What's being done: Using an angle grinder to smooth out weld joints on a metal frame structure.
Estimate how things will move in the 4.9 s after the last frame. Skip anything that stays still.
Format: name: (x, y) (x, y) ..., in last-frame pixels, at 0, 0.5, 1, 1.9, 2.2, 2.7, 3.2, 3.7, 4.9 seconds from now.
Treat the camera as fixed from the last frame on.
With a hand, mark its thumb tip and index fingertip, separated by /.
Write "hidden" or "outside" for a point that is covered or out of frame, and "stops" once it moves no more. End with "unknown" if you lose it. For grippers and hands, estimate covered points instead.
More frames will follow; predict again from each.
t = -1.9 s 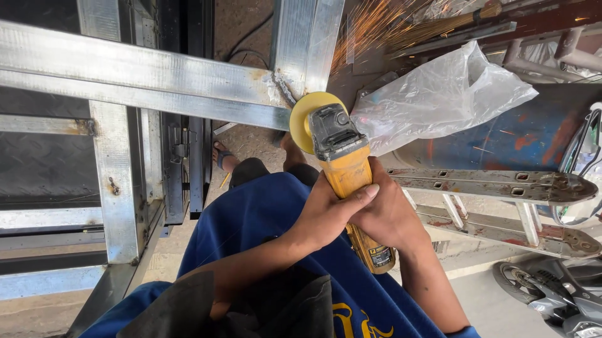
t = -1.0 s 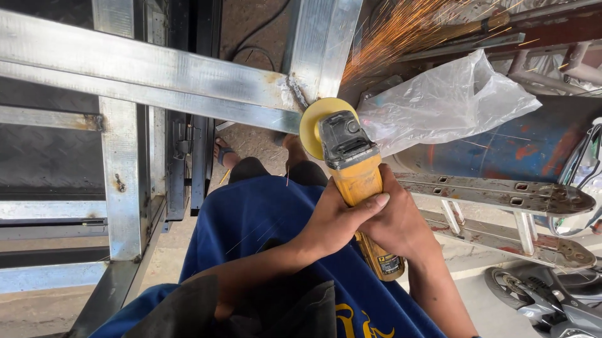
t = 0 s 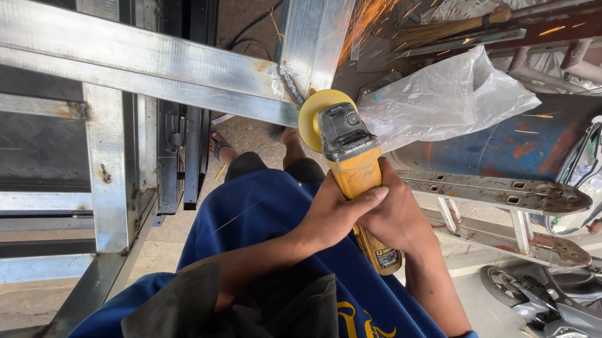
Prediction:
yellow angle grinder: (357, 176) (357, 173) (354, 171) (349, 174) (350, 179) (352, 177) (346, 171) (348, 173) (344, 167)
left hand: (396, 189)/(377, 166) (398, 190)/(375, 165) (388, 185)/(372, 160) (384, 190)/(370, 168) (386, 193)/(371, 167) (394, 188)/(375, 165) (389, 184)/(371, 161) (386, 186)/(370, 162) (378, 176)/(366, 150)
right hand: (345, 206)/(363, 173) (350, 207)/(363, 172) (344, 202)/(358, 167) (339, 206)/(357, 173) (342, 208)/(356, 175) (345, 204)/(358, 171) (341, 200)/(354, 165) (341, 203)/(356, 168) (344, 198)/(356, 160)

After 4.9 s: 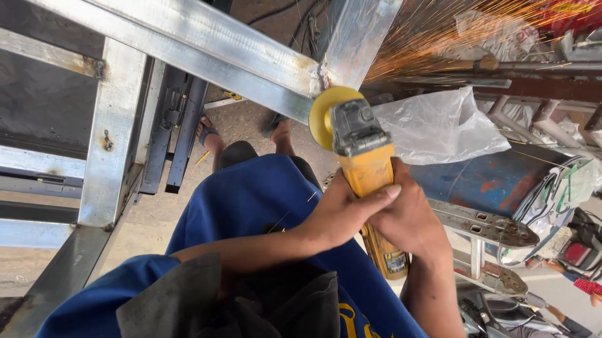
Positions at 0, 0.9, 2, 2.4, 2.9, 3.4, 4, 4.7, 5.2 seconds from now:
yellow angle grinder: (368, 174) (368, 177) (376, 178) (376, 181) (374, 166) (373, 168) (387, 185) (377, 180) (372, 179)
left hand: (411, 188)/(392, 162) (411, 189)/(392, 170) (421, 191)/(397, 170) (421, 193)/(398, 172) (423, 180)/(399, 158) (422, 182)/(402, 161) (431, 205)/(402, 178) (417, 202)/(392, 176) (414, 204)/(388, 174)
right hand: (360, 203)/(375, 169) (356, 210)/(371, 178) (364, 206)/(379, 175) (364, 201)/(377, 169) (361, 193)/(374, 163) (361, 195)/(374, 165) (371, 209)/(389, 179) (363, 207)/(381, 182) (356, 205)/(373, 180)

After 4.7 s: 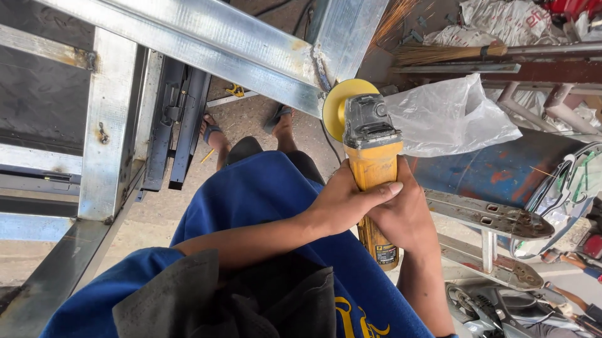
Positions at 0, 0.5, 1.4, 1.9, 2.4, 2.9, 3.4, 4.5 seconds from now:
yellow angle grinder: (373, 168) (369, 167) (366, 173) (368, 170) (370, 163) (370, 162) (374, 162) (377, 154)
left hand: (414, 187)/(389, 164) (410, 190)/(385, 162) (406, 192)/(378, 166) (408, 189)/(392, 167) (417, 183)/(399, 158) (412, 180)/(399, 159) (414, 176)/(402, 155) (422, 171)/(406, 148)
right hand: (360, 197)/(379, 172) (353, 195)/(371, 168) (352, 200)/(370, 175) (355, 201)/(376, 165) (359, 193)/(378, 163) (359, 193)/(377, 162) (364, 191)/(383, 160) (369, 182)/(387, 151)

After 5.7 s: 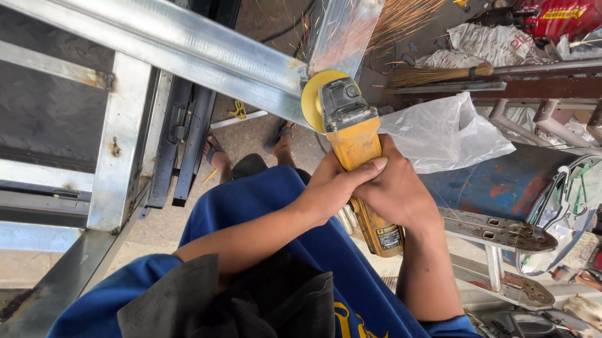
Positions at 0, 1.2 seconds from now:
yellow angle grinder: (356, 152) (467, 78)
left hand: (399, 161)/(384, 144) (436, 149)/(438, 136)
right hand: (352, 175)/(364, 153) (469, 94)/(449, 68)

